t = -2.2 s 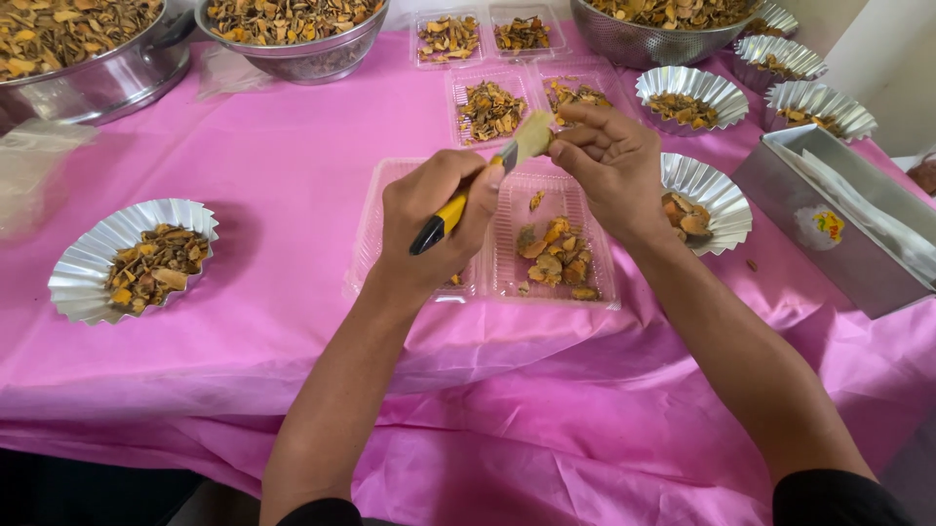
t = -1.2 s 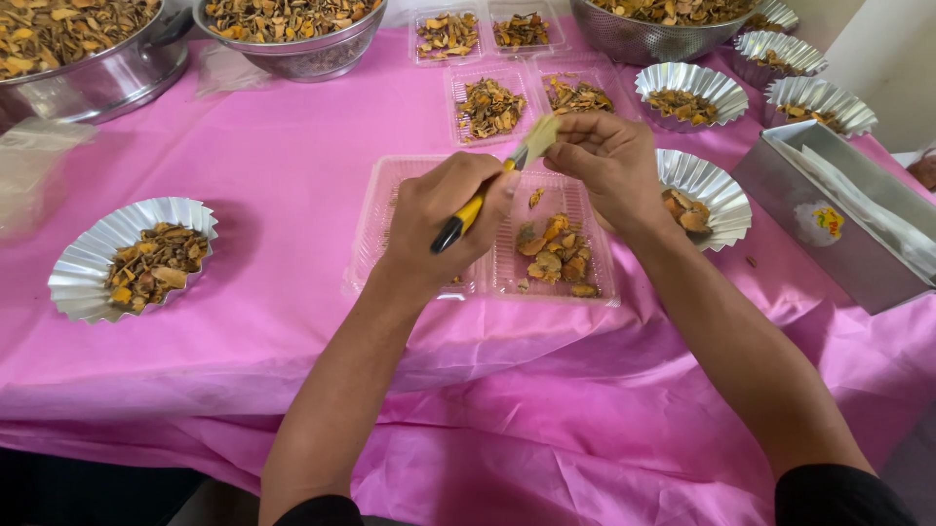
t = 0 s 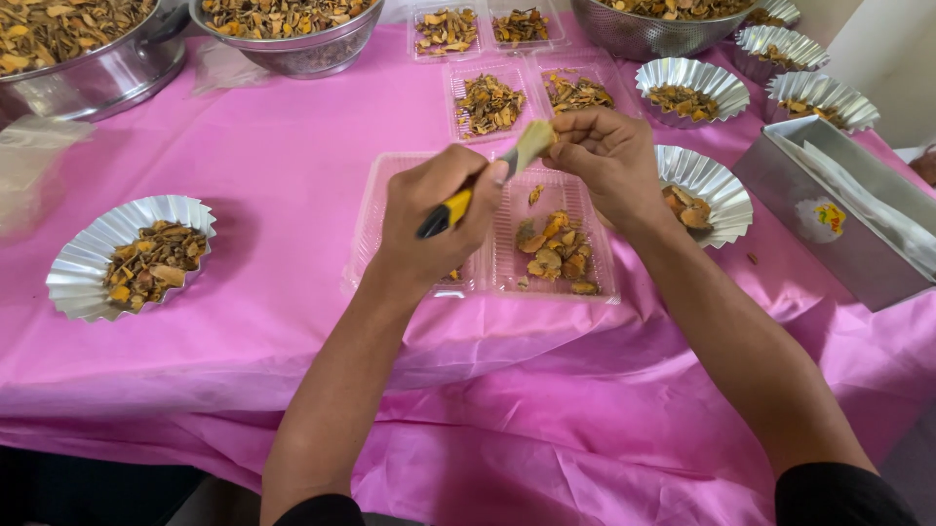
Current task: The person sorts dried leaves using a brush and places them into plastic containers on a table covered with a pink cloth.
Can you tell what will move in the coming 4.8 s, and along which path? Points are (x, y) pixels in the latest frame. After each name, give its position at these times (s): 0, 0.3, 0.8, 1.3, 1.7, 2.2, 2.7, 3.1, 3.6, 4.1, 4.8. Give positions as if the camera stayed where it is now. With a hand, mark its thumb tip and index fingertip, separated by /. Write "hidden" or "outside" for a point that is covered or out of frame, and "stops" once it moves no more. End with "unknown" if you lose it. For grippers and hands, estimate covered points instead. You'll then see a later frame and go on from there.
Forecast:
yellow and black paintbrush: (483, 181) (488, 184) (479, 178) (480, 184) (485, 186) (484, 190) (483, 189) (485, 197) (487, 203) (492, 201) (476, 200)
dried orange slice: hidden hidden hidden hidden hidden hidden (553, 218) (542, 198) (551, 150) stops
right hand: (546, 148)/(552, 121) (546, 149)/(553, 121) (540, 153)/(548, 124) (553, 143)/(557, 121) (547, 140)/(548, 119) (642, 143)/(654, 161) (554, 225)/(544, 233) (547, 201)/(539, 196) (552, 160)/(556, 152) (552, 154)/(561, 153) (562, 147)/(564, 146)

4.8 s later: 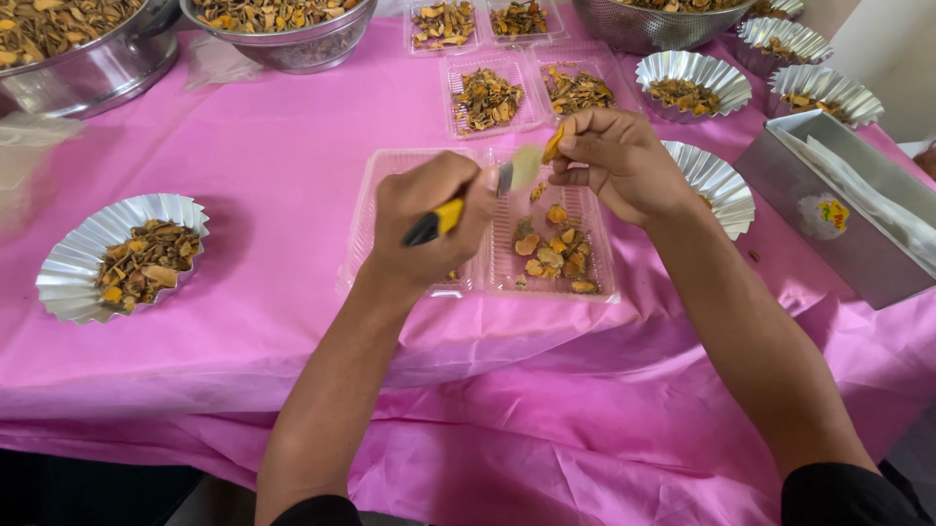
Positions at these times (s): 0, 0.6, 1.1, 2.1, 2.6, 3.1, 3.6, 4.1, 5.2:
left hand: (491, 180)/(478, 199) (466, 158)/(463, 190) (482, 169)/(473, 187) (493, 169)/(474, 192) stops
right hand: (561, 144)/(563, 144) (563, 154)/(559, 156) (653, 156)/(647, 131) unknown

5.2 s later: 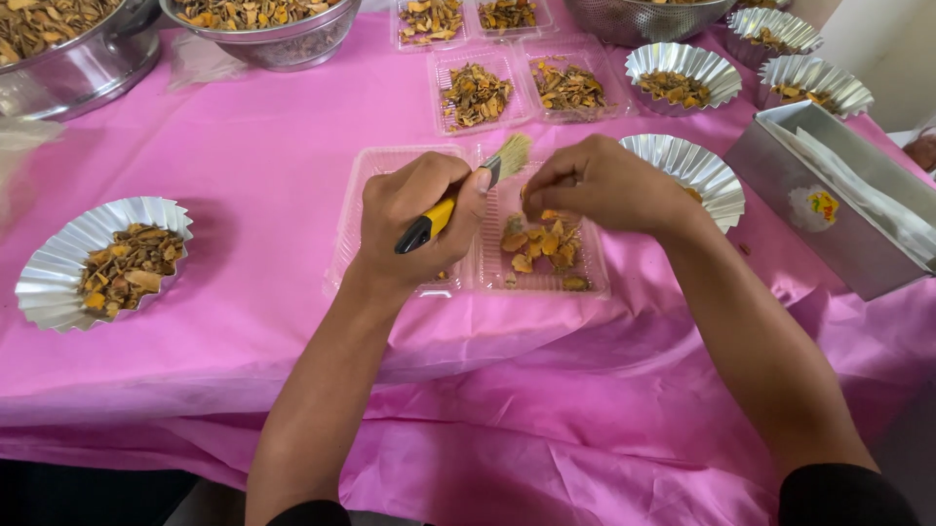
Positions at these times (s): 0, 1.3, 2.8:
yellow and black paintbrush: (462, 196) (480, 198) (442, 193)
thin dried slice: (528, 199) (536, 147) (529, 160)
left hand: (480, 170)/(467, 191) (497, 176)/(483, 196) (452, 156)/(446, 183)
right hand: (534, 205)/(523, 199) (545, 150)/(549, 152) (540, 156)/(533, 143)

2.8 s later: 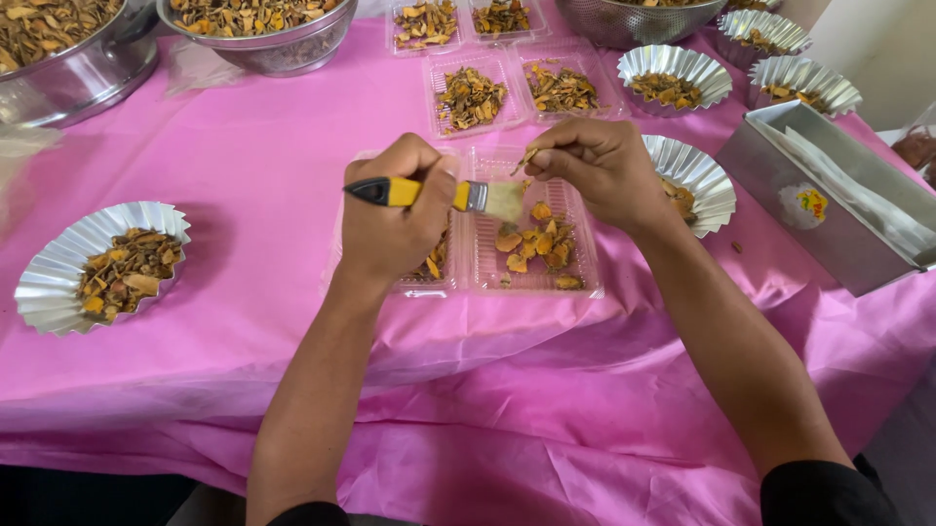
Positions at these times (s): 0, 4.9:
yellow and black paintbrush: (436, 194) (393, 183)
left hand: (445, 157)/(439, 184) (397, 153)/(378, 177)

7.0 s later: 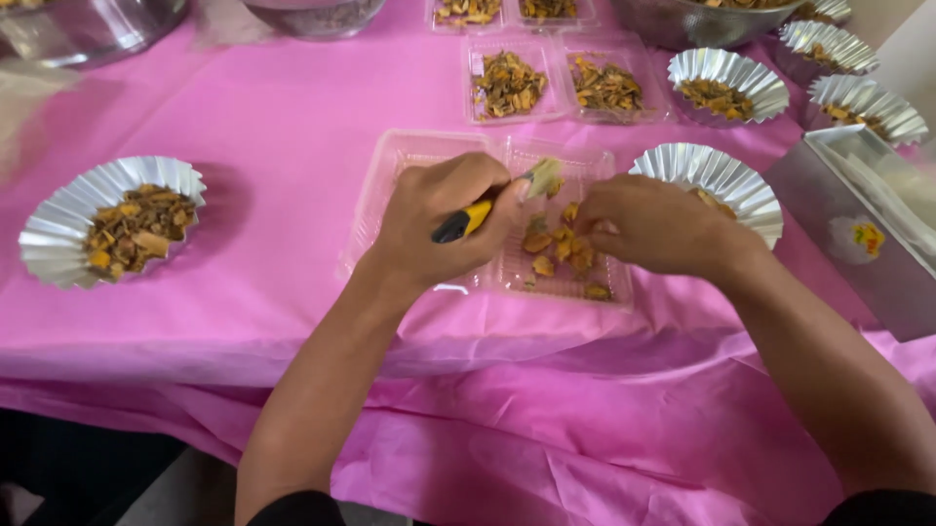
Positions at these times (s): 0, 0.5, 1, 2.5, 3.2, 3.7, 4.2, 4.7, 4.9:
yellow and black paintbrush: (494, 205) (521, 223) (526, 216) (498, 214) (513, 199) (504, 202) (503, 212) (503, 216) (512, 201)
round dried orange slice: (576, 226) (582, 175) (585, 158) (599, 156) (601, 157) (600, 157) (589, 162) (585, 158) (592, 152)
left hand: (524, 182)/(503, 200) (545, 206)/(527, 221) (548, 208)/(528, 220) (514, 196)/(504, 213) (527, 206)/(513, 202) (521, 198)/(507, 198) (525, 191)/(505, 207) (528, 196)/(508, 215) (540, 194)/(518, 207)
right hand: (589, 243)/(587, 235) (599, 184)/(596, 176) (598, 170)/(597, 167) (611, 167)/(606, 135) (606, 169)/(599, 142) (600, 173)/(594, 148) (590, 170)/(587, 146) stops

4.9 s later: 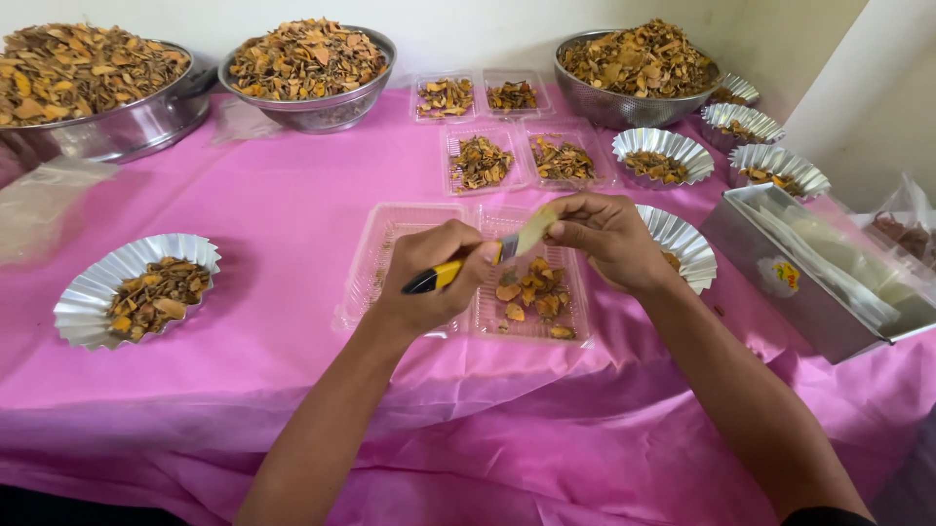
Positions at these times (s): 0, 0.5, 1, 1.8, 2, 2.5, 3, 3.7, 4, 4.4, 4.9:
yellow and black paintbrush: (478, 256) (475, 254) (470, 248) (471, 247) (465, 249) (458, 256) (461, 255) (464, 263) (463, 262) (455, 247) (465, 261)
round dried orange slice: (550, 216) (550, 221) (545, 221) (546, 225) (543, 223) (574, 201) hidden hidden hidden hidden hidden
small dried orange slice: hidden hidden hidden hidden hidden hidden hidden hidden (514, 283) (518, 223) (521, 211)
left hand: (499, 249)/(484, 261) (489, 249)/(479, 260) (484, 242)/(473, 253) (485, 241)/(473, 253) (479, 241)/(467, 254) (476, 239)/(460, 253) (477, 246)/(459, 252) (481, 244)/(463, 262) (481, 245)/(462, 264) (463, 231)/(449, 249) (480, 240)/(465, 259)
right hand: (551, 228)/(547, 213) (550, 226)/(544, 211) (551, 228)/(546, 210) (551, 228)/(547, 209) (552, 228)/(547, 209) (574, 216)/(571, 194) (667, 242)/(662, 225) (517, 289)/(513, 281) (504, 290)/(499, 286) (524, 225)/(523, 216) (529, 217)/(531, 218)

